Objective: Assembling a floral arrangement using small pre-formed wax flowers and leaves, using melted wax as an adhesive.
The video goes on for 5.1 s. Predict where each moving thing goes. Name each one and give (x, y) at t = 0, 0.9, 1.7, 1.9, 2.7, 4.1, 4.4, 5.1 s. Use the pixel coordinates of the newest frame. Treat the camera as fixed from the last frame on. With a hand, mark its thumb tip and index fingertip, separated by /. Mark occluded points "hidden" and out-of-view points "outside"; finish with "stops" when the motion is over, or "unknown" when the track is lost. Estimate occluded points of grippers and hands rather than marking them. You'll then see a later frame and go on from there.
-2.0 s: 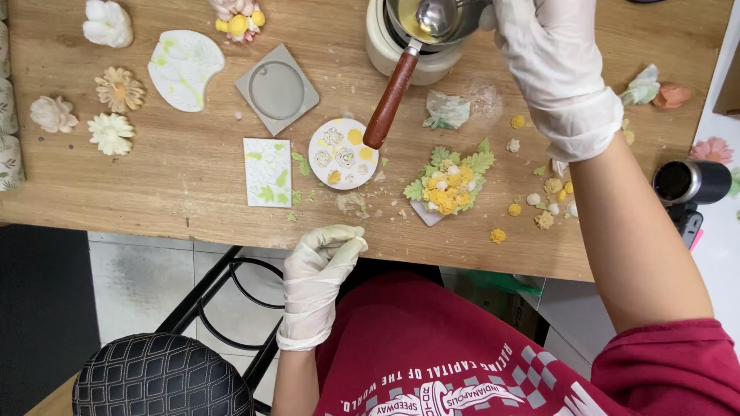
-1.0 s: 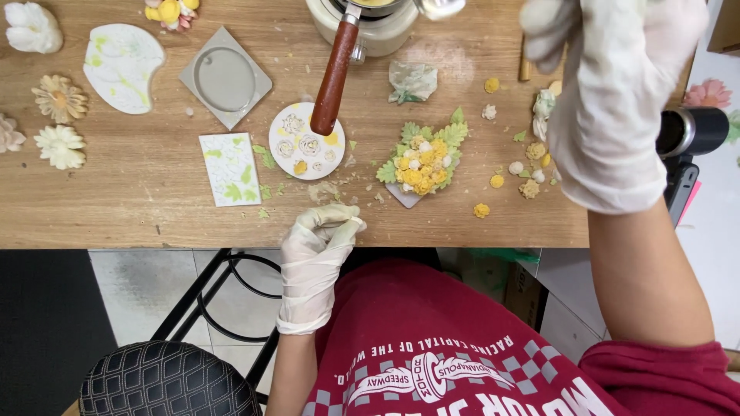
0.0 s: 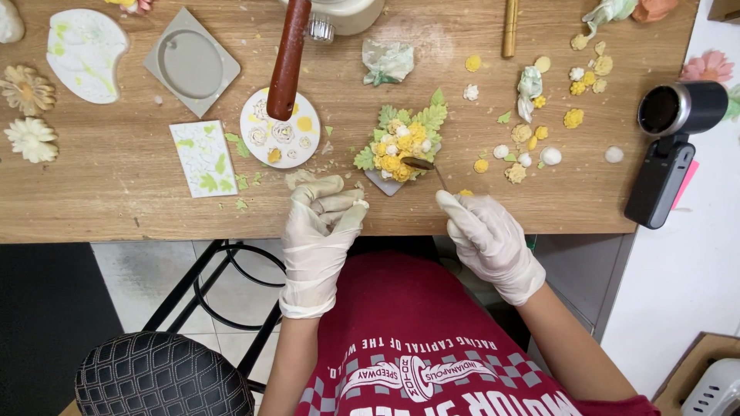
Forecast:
small metal ladle spoon: (432, 170) (536, 50) (562, 24) (578, 22) (555, 21) hidden hidden hidden
left hand: (363, 207)/(339, 185) (405, 169)/(418, 139) (409, 166)/(407, 150) (425, 180)/(407, 154) (415, 171)/(384, 136) (412, 165)/(373, 130) (409, 175)/(368, 133) (400, 152)/(365, 118)
right hand: (450, 218)/(443, 195) (583, 141)/(587, 109) (613, 99)/(609, 58) (615, 81)/(613, 31) outside unknown

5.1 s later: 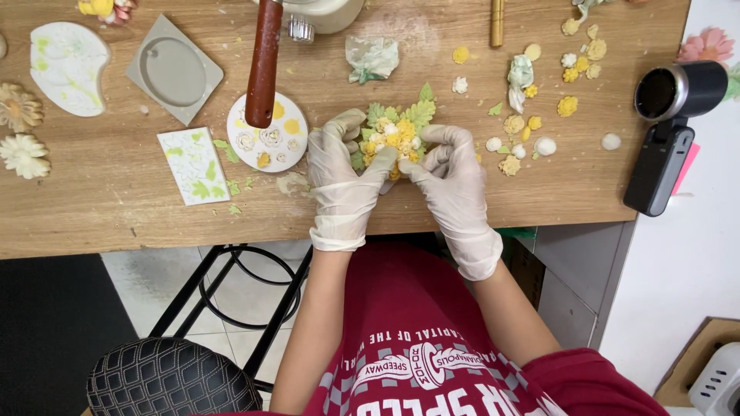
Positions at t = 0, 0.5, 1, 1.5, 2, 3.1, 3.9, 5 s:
small metal ladle spoon: hidden hidden hidden outside outside (428, 139) (408, 141) hidden
left hand: (394, 150)/(357, 117) (395, 150)/(356, 115) (368, 170)/(338, 142) (267, 223)/(262, 206) (280, 246)/(276, 232) (303, 232)/(297, 227) (306, 234)/(301, 226) (308, 238)/(303, 225)
right hand: (401, 162)/(427, 135) (399, 162)/(427, 134) (460, 40)/outside outside outside (458, 149)/(459, 157) (410, 173)/(402, 164) (549, 24)/(510, 24)

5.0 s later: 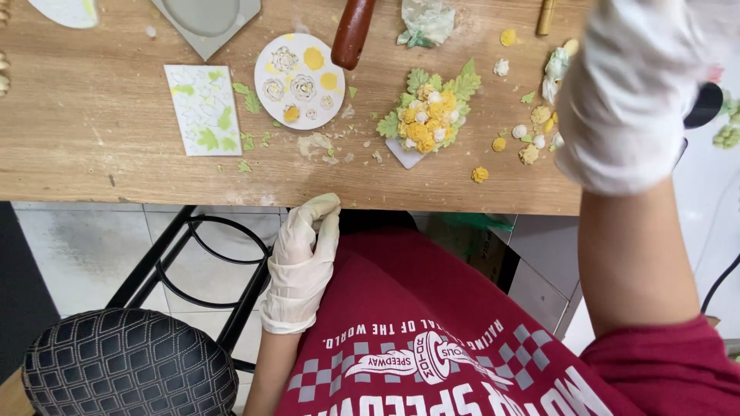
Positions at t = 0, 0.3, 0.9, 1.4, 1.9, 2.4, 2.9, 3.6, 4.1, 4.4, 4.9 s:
left hand: (334, 218)/(331, 203) (334, 219)/(332, 202) (342, 236)/(341, 212) (349, 244)/(349, 218) (397, 144)/(375, 106) (416, 111)/(410, 105) (431, 119)/(431, 117) (462, 111)/(443, 87) (384, 180)/(378, 160) (353, 222)/(341, 204) (351, 223)/(344, 206)

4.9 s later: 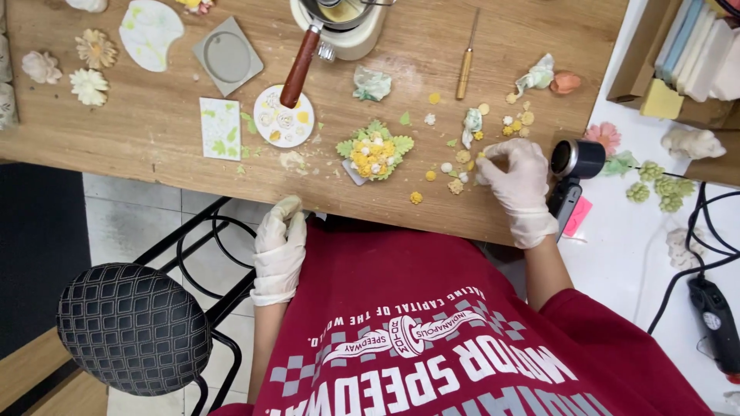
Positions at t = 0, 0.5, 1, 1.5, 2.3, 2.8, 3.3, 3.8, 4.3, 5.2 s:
small metal ladle spoon: hidden hidden hidden hidden hidden hidden hidden hidden (321, 6) (347, 110)
small yellow wax flower: (481, 156) hidden hidden hidden hidden hidden hidden hidden hidden (291, 140)
left hand: (298, 215)/(295, 201) (327, 123)/(330, 116) (341, 123)/(341, 122) (336, 126)/(338, 121) (344, 135)/(341, 130) (346, 126)/(342, 123) (338, 120)/(337, 109) (344, 114)/(336, 115) (340, 117)/(336, 114) (295, 144)/(286, 135)
right hand: (479, 162)/(488, 157) (352, 124)/(357, 120) (348, 126)/(356, 129) (354, 132)/(352, 123) (347, 86)/(348, 85) (370, 52)/(370, 46) (353, 38)/(353, 36) (357, 24)/(353, 29) outside (349, 91)/(338, 94)

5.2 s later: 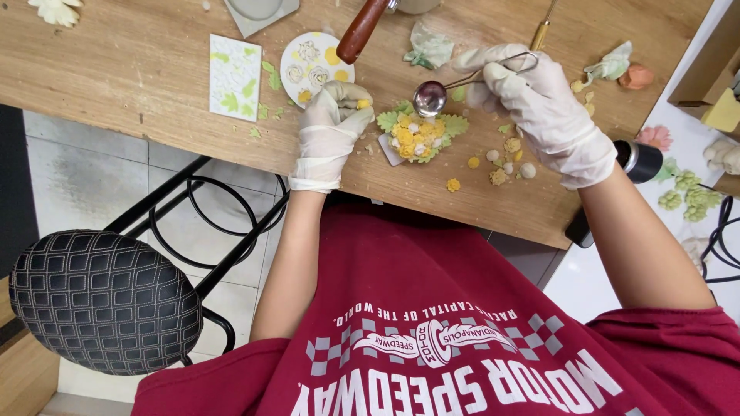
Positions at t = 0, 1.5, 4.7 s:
small metal ladle spoon: (457, 84) (420, 107) hidden
left hand: (371, 111)/(363, 97) (367, 113)/(365, 114) (418, 133)/(421, 118)
right hand: (491, 67)/(467, 66) (443, 101)/(428, 98) unknown

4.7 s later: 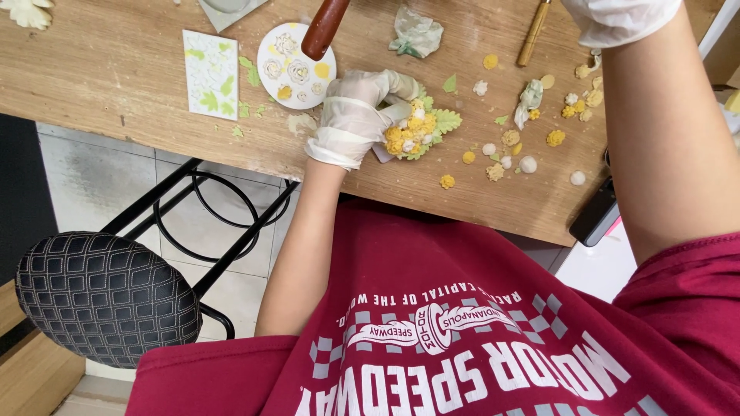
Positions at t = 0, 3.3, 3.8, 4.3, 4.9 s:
left hand: (408, 109)/(411, 93) (397, 139)/(389, 110) (394, 140)/(390, 119) (389, 130)/(387, 119) (404, 122)/(404, 107)

